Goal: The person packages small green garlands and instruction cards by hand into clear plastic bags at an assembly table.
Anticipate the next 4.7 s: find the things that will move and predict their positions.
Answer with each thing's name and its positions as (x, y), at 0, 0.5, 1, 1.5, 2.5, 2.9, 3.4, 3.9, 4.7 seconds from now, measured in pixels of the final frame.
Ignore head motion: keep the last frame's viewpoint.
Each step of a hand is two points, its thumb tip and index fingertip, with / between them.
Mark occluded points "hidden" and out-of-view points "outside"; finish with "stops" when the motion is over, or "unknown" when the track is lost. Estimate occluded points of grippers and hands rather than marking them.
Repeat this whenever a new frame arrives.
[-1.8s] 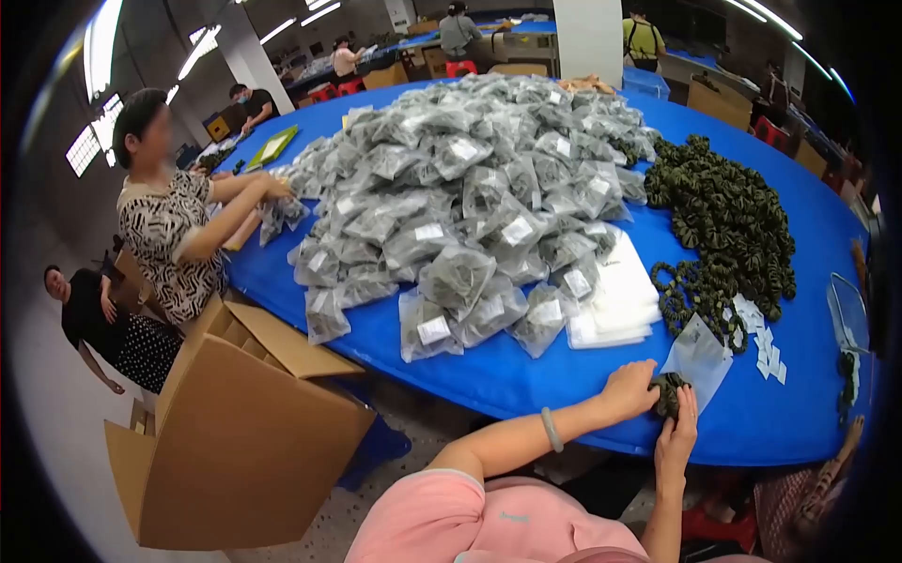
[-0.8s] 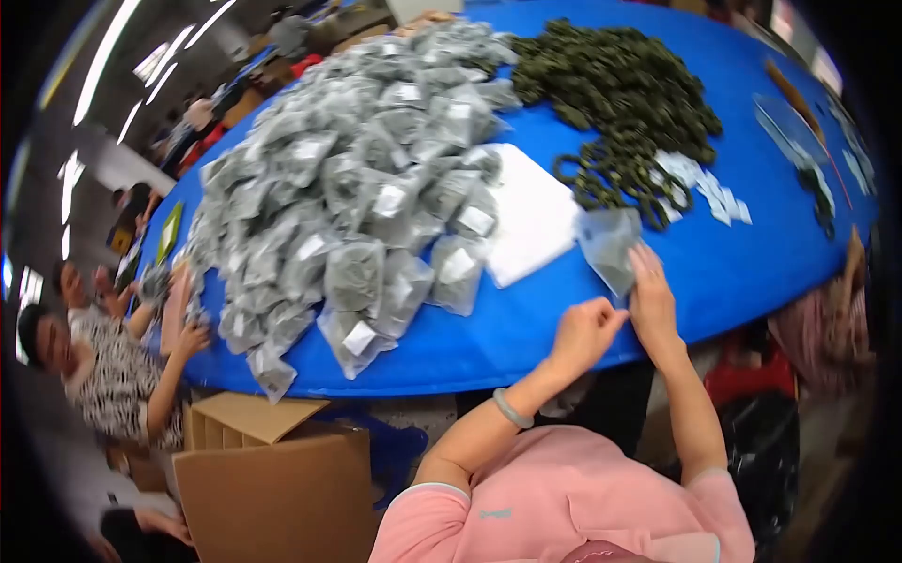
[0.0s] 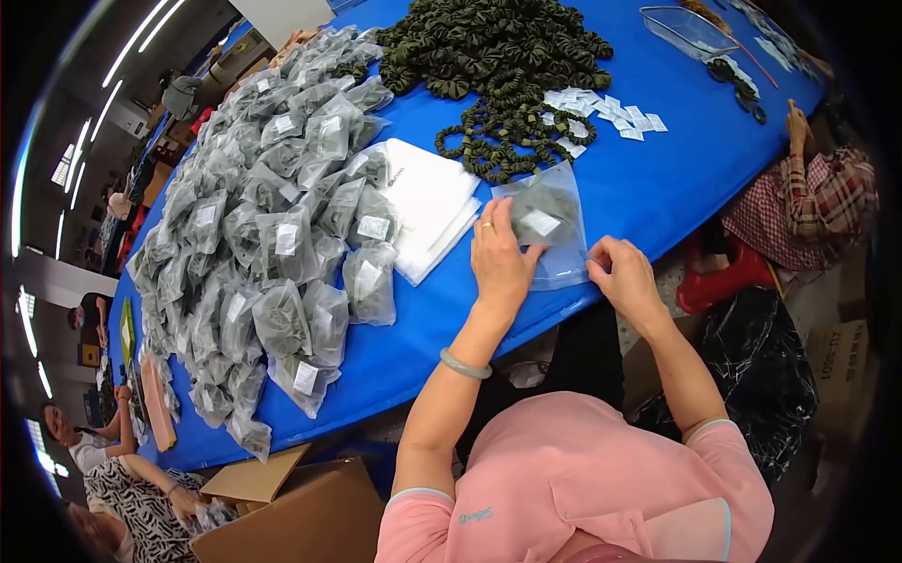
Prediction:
clear plastic bag: (543, 225) (543, 240) (544, 243) (556, 265) (565, 258) (563, 251) (227, 217) (237, 262) hidden
green scrunchie bundle with card: (538, 215) (542, 229) (542, 235) (557, 250) (566, 257) (563, 249) (227, 216) (237, 263) hidden
left hand: (539, 239)/(518, 216) (538, 285)/(533, 305) (530, 287)/(533, 307) (503, 282)/(501, 282) (531, 271)/(523, 276) (547, 259)/(510, 228) (221, 229)/(196, 237) (213, 269)/(197, 284) (286, 262)/(246, 254)
right hand: (581, 276)/(587, 237) (571, 252)/(580, 221) (546, 303)/(550, 305) (782, 316)/(789, 299) (602, 271)/(604, 267) (590, 267)/(584, 241) (552, 136)/(548, 111) (542, 55)/(542, 37) (608, 158)/(605, 138)

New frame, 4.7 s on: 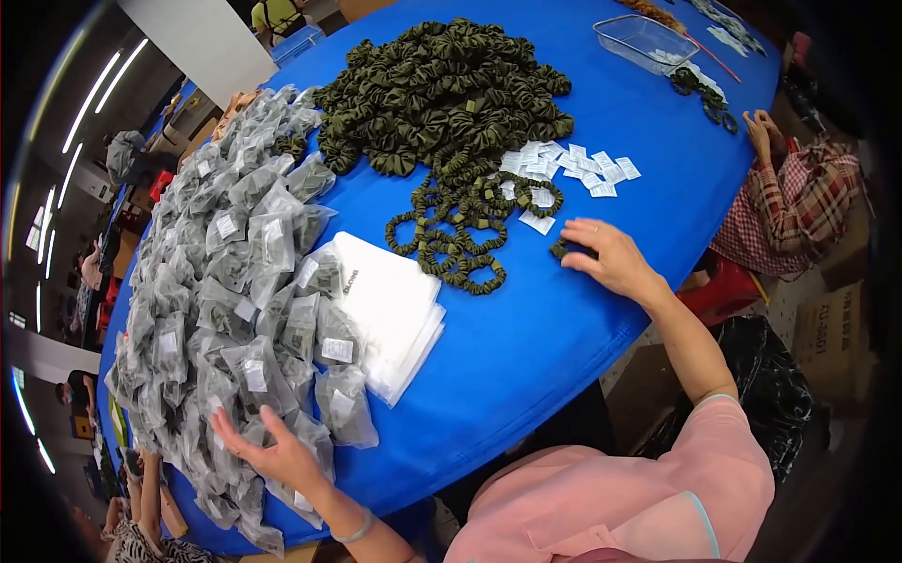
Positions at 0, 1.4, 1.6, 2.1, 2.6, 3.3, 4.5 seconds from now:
green scrunchie bundle with card: (568, 249) (553, 241) (564, 229) (567, 222) (561, 220) (516, 203) (562, 322)
left hand: (258, 412)/(216, 408) (413, 339)/(395, 321) (409, 333)/(385, 318) (397, 324)/(387, 317) (382, 321)/(380, 327) (382, 322)/(379, 322) (372, 315)/(371, 318)
right hand: (580, 237)/(575, 212) (566, 264)/(551, 235) (581, 252)/(560, 222) (578, 238)/(563, 213) (568, 231)/(563, 209) (519, 190)/(509, 185) (581, 347)/(571, 299)

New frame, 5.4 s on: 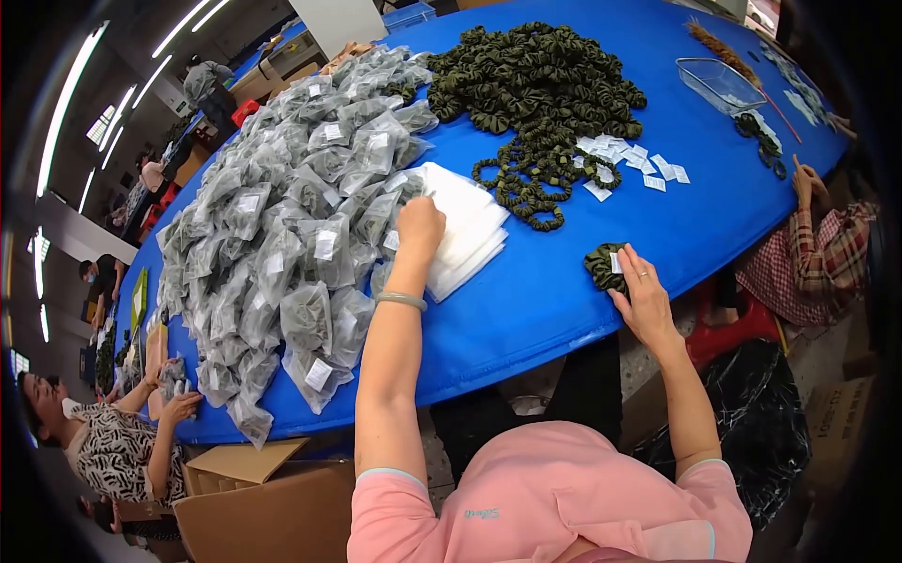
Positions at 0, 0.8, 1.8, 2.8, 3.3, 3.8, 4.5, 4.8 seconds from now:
green scrunchie bundle with card: (607, 266) (560, 318) (528, 271) (521, 255) (559, 279) (571, 284) (551, 274) (552, 275)
clear plastic bag: hidden (541, 257) (521, 220) (500, 209) (557, 261) (570, 278) (554, 280) (559, 279)
left hand: (433, 217)/(431, 220) (540, 298)/(536, 297) (493, 256)/(470, 247) (506, 248)/(521, 247) (537, 290)/(547, 294) (554, 327)/(555, 325) (547, 332)/(546, 354) (553, 324)/(555, 354)
right hand: (617, 294)/(623, 252) (578, 338)/(571, 303) (538, 288)/(536, 254) (527, 269)/(523, 234) (566, 312)/(559, 266) (597, 294)/(610, 263) (564, 339)/(564, 332) (558, 346)/(558, 339)

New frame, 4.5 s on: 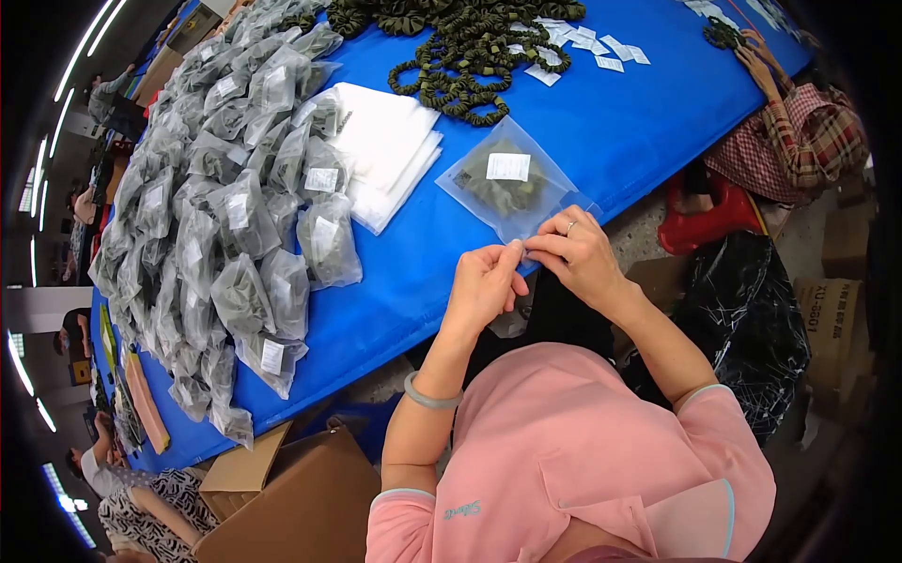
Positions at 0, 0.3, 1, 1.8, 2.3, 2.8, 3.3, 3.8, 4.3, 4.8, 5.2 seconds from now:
green scrunchie bundle with card: (505, 176) (506, 177) (506, 179) (513, 189) (508, 191) (509, 191) (284, 158) (222, 199) stops
clear plastic bag: (510, 183) (516, 181) (512, 187) (517, 208) (508, 194) (506, 192) (284, 155) (222, 199) stops
stack of empty plastic bags: (383, 152) (383, 152) (383, 152) (383, 152) (383, 152) (383, 152) (383, 152) (381, 153) (372, 166) (420, 139) (418, 148)
left hand: (514, 247)/(517, 273) (519, 237)/(528, 273) (504, 246)/(511, 273) (472, 245)/(471, 237) (481, 244)/(486, 241) (481, 213)/(443, 197) (283, 155)/(232, 165) (340, 195)/(311, 157) (377, 199)/(345, 173) (452, 201)/(416, 165) (459, 194)/(419, 164)
right hand: (535, 252)/(533, 244) (529, 262)/(529, 254) (522, 264)/(521, 256) (791, 296)/(797, 278) (561, 203)/(558, 209) (555, 175)/(553, 171) (464, 115)/(458, 101) (359, 123)/(368, 102) (361, 155)/(357, 125) (469, 83)/(465, 70) (557, 73)/(561, 67)

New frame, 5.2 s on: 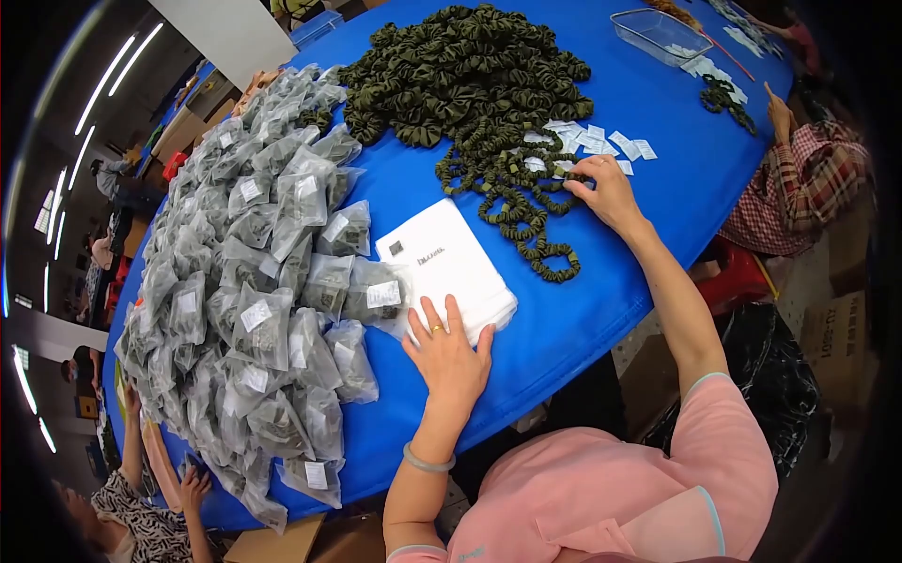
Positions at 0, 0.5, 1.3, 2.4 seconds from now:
thin green scrunchie: (552, 193) (571, 256) (571, 256) (563, 263)
small white card: hidden (582, 183) (568, 189) (584, 230)
left hand: (486, 328)/(448, 300) (521, 323)/(503, 291) (509, 324)/(503, 306) (497, 326)/(494, 309)
right hand: (572, 192)/(575, 183) (578, 172)/(579, 171) (568, 180)/(568, 176) (565, 277)/(563, 252)

